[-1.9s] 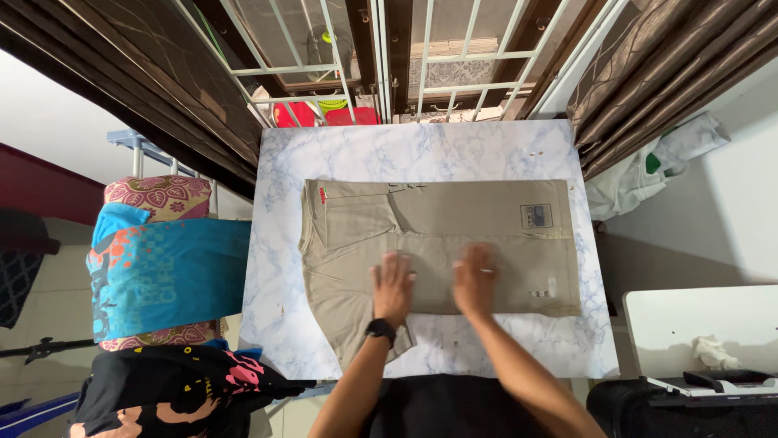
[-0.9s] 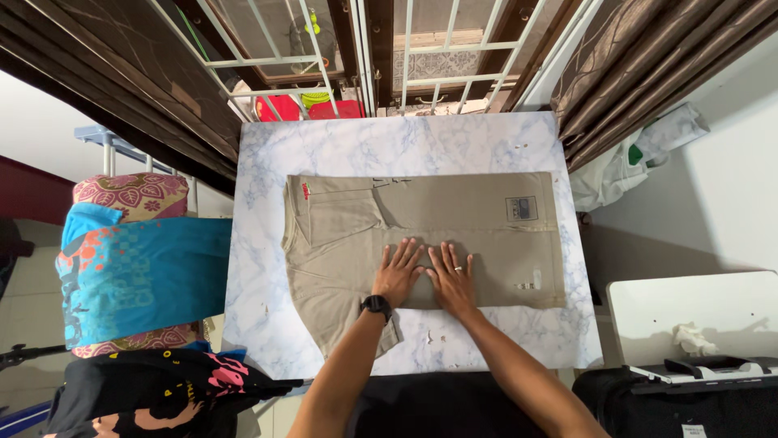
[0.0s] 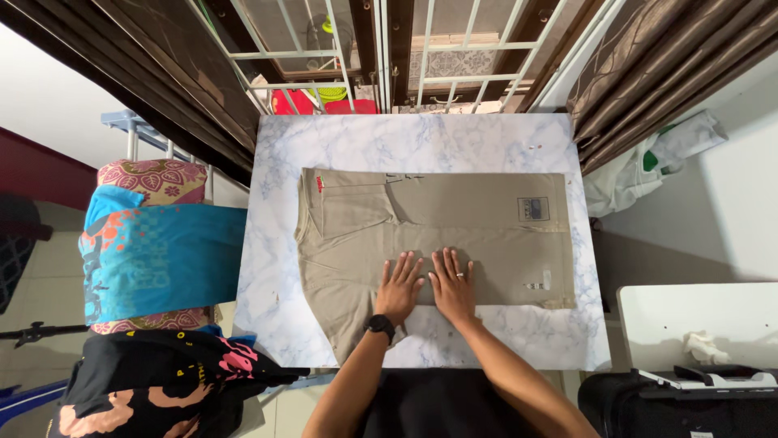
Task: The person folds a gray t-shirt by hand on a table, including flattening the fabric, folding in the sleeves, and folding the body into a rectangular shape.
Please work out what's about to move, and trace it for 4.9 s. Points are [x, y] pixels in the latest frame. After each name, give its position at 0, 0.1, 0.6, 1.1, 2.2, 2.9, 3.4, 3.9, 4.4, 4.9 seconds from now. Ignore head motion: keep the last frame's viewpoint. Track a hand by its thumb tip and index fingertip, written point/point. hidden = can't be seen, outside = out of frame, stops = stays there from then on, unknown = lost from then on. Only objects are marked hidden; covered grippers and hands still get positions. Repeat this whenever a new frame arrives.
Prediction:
gray t-shirt: [429, 241] [429, 241] [429, 241] [429, 241] [429, 241] [429, 241] [429, 241] [426, 238] [430, 243] [430, 261]
left hand: [421, 281]/[419, 259] [404, 280]/[402, 258] [331, 288]/[312, 274] [326, 295]/[307, 276] [338, 273]/[329, 252] [352, 279]/[338, 259] [367, 301]/[354, 278] [342, 318]/[305, 314] [337, 323]/[339, 323] [332, 333]/[335, 338]
right hand: [431, 276]/[436, 254] [439, 277]/[440, 255] [504, 250]/[524, 236] [442, 277]/[445, 256] [441, 252]/[450, 231] [488, 268]/[501, 249] [482, 272]/[484, 251] [548, 285]/[573, 277] [556, 287]/[573, 290] [556, 297]/[566, 295]

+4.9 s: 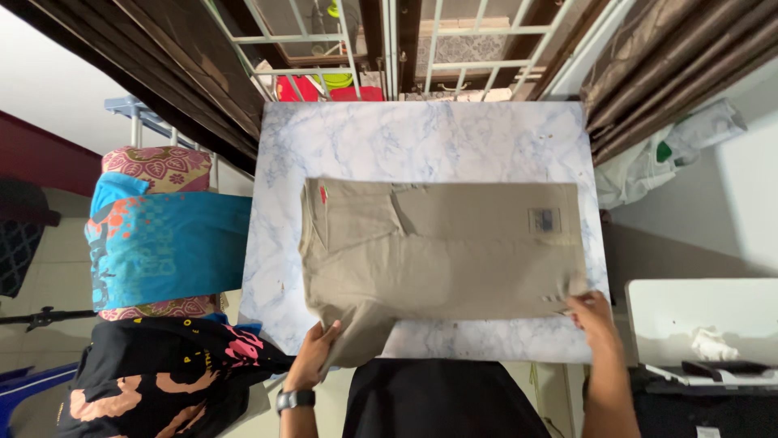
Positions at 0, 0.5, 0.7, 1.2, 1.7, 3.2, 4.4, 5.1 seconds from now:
gray t-shirt: [438, 253] [438, 237] [439, 234] [439, 233] [438, 233] [440, 243] stops
left hand: [338, 320]/[341, 326] [329, 243]/[339, 240] [333, 233]/[343, 229] [328, 221]/[337, 220] [323, 261]/[308, 255] [317, 268]/[305, 257] [334, 238]/[339, 225] [327, 280]/[337, 271]
right hand: [564, 294]/[574, 292] [581, 240]/[580, 236] [574, 222]/[567, 223] [574, 223]/[564, 225] [560, 250]/[584, 243] [463, 237]/[465, 231] [401, 242]/[398, 234] [403, 271]/[396, 261]

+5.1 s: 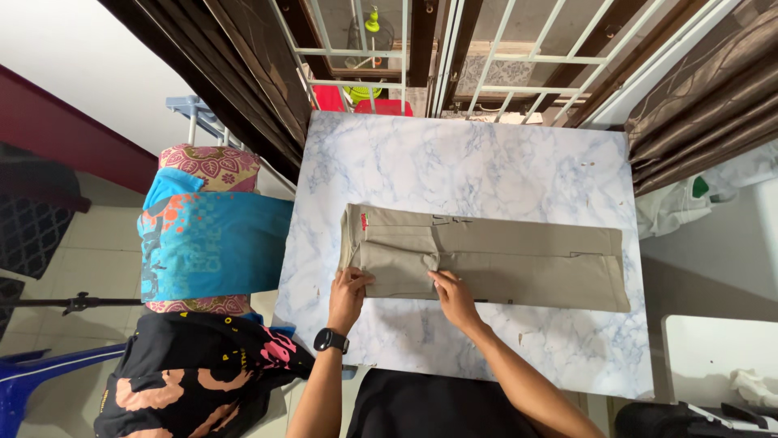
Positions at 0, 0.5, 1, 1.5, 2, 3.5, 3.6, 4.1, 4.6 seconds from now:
left hand: [361, 287]/[372, 279] [372, 280]/[377, 268] [414, 271]/[412, 248] [370, 251]/[362, 232] [411, 266]/[406, 244] [433, 272]/[429, 249] [427, 268]/[422, 246] [390, 256]/[378, 235] [378, 252]/[368, 231]
right hand: [437, 283]/[430, 273] [427, 283]/[425, 273] [418, 282]/[421, 256] [417, 282]/[419, 257] [417, 281]/[419, 256] [436, 278]/[434, 256] stops

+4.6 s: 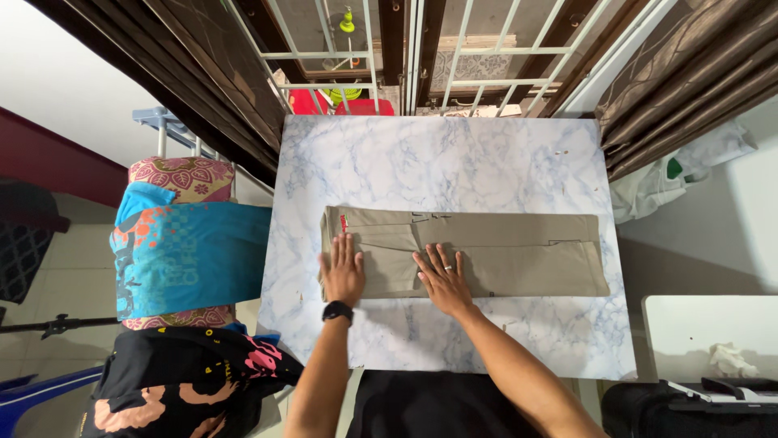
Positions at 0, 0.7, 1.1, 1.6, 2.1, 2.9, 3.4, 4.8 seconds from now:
left hand: [360, 254]/[350, 234] [381, 259]/[373, 238] [388, 261]/[377, 238] [358, 258]/[350, 238] [364, 261]/[358, 240] [354, 252]/[345, 232] [391, 242]/[389, 220] [414, 255]/[408, 233]

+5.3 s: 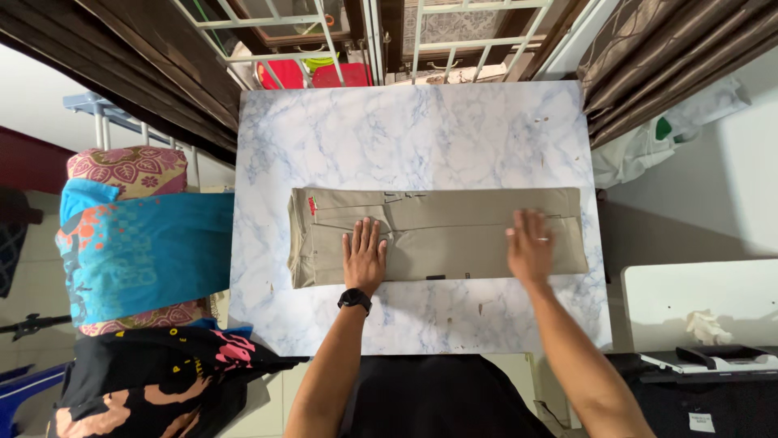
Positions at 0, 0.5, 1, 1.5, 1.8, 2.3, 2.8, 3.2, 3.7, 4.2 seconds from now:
gray t-shirt: [438, 235] [431, 265] stops
left hand: [383, 242]/[376, 221] [375, 274]/[365, 253] [428, 263]/[427, 239] [425, 255]/[414, 234] [449, 258]/[445, 234] [427, 240]/[413, 217] [443, 251]/[437, 227] [459, 244]/[442, 224] [466, 247]/[458, 232] [440, 250]/[433, 224]
right hand: [510, 231]/[518, 211] [541, 257]/[552, 242] [438, 263]/[438, 241] [524, 239]/[535, 221] [455, 256]/[459, 233] [503, 239]/[513, 215] [470, 252]/[472, 230] [496, 226]/[491, 215] [495, 230]/[468, 217] [457, 258]/[459, 234]

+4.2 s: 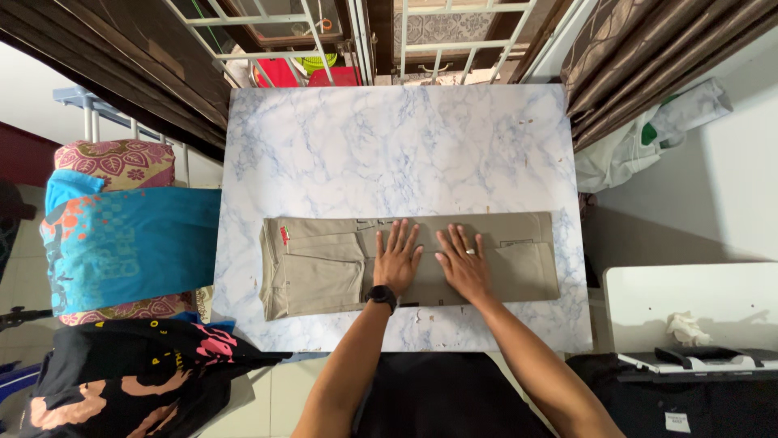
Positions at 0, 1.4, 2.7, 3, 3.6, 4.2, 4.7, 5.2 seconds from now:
left hand: [421, 248]/[416, 223] [413, 243]/[403, 221] [402, 256]/[396, 232] [405, 254]/[398, 231] [422, 252]/[418, 227] [432, 251]/[429, 226] [422, 245]/[419, 221] [446, 249]/[439, 226]
right hand: [439, 257]/[442, 233] [468, 247]/[474, 229] [439, 255]/[443, 233] [510, 229]/[523, 211] [486, 236]/[491, 214] [439, 253]/[443, 230] [524, 241]/[533, 219] [452, 250]/[456, 228]

